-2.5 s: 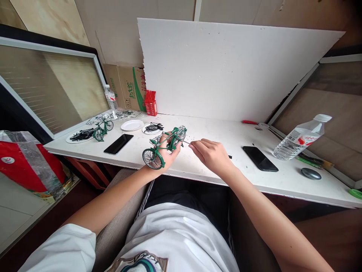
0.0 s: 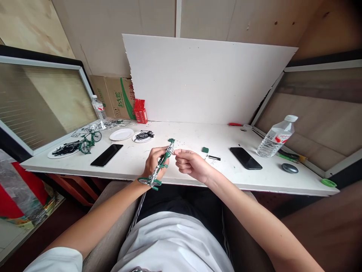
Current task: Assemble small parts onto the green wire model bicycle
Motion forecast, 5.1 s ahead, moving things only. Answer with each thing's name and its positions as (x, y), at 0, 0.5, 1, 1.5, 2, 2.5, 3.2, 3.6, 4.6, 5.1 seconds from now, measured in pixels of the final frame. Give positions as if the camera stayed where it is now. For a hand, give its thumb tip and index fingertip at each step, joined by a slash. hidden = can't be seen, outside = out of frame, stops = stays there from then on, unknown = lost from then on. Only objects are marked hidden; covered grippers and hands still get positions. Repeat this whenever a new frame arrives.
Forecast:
green wire model bicycle: (160, 164) (156, 159) (152, 159) (152, 159) (155, 161) (155, 158) (159, 164) (162, 165) (171, 161) (172, 163)
left hand: (167, 157)/(165, 152) (167, 154)/(162, 147) (166, 151)/(159, 144) (166, 151)/(158, 141) (165, 152)/(160, 145) (167, 152)/(163, 144) (166, 154)/(164, 148) (166, 157)/(169, 149) (164, 157)/(172, 148) (164, 144)/(169, 148)
right hand: (175, 153)/(181, 157) (178, 154)/(177, 154) (177, 157)/(176, 149) (179, 156)/(178, 155) (178, 148)/(176, 158) (176, 154)/(175, 154) (176, 150)/(172, 158) (175, 154)/(174, 161) (176, 151)/(182, 157) (177, 150)/(184, 158)

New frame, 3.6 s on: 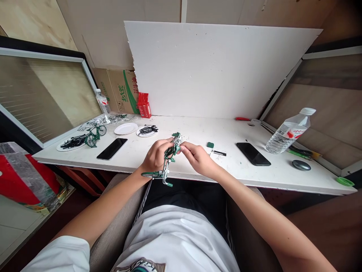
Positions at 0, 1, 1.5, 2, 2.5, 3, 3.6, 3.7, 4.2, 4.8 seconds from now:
green wire model bicycle: (167, 159) (175, 156) (176, 157) (176, 157) (172, 155) (168, 153) stops
left hand: (171, 151)/(174, 143) (168, 151)/(177, 143) (168, 138)/(173, 142) (170, 142)/(171, 144) (167, 140)/(166, 142) stops
right hand: (180, 148)/(178, 155) (180, 145)/(187, 152) (182, 144)/(189, 152) (193, 138)/(192, 144) (202, 144)/(200, 144) (195, 146)/(200, 151) (198, 151)/(198, 150) (198, 151)/(199, 151) (199, 147)/(197, 151) (204, 144)/(198, 142)

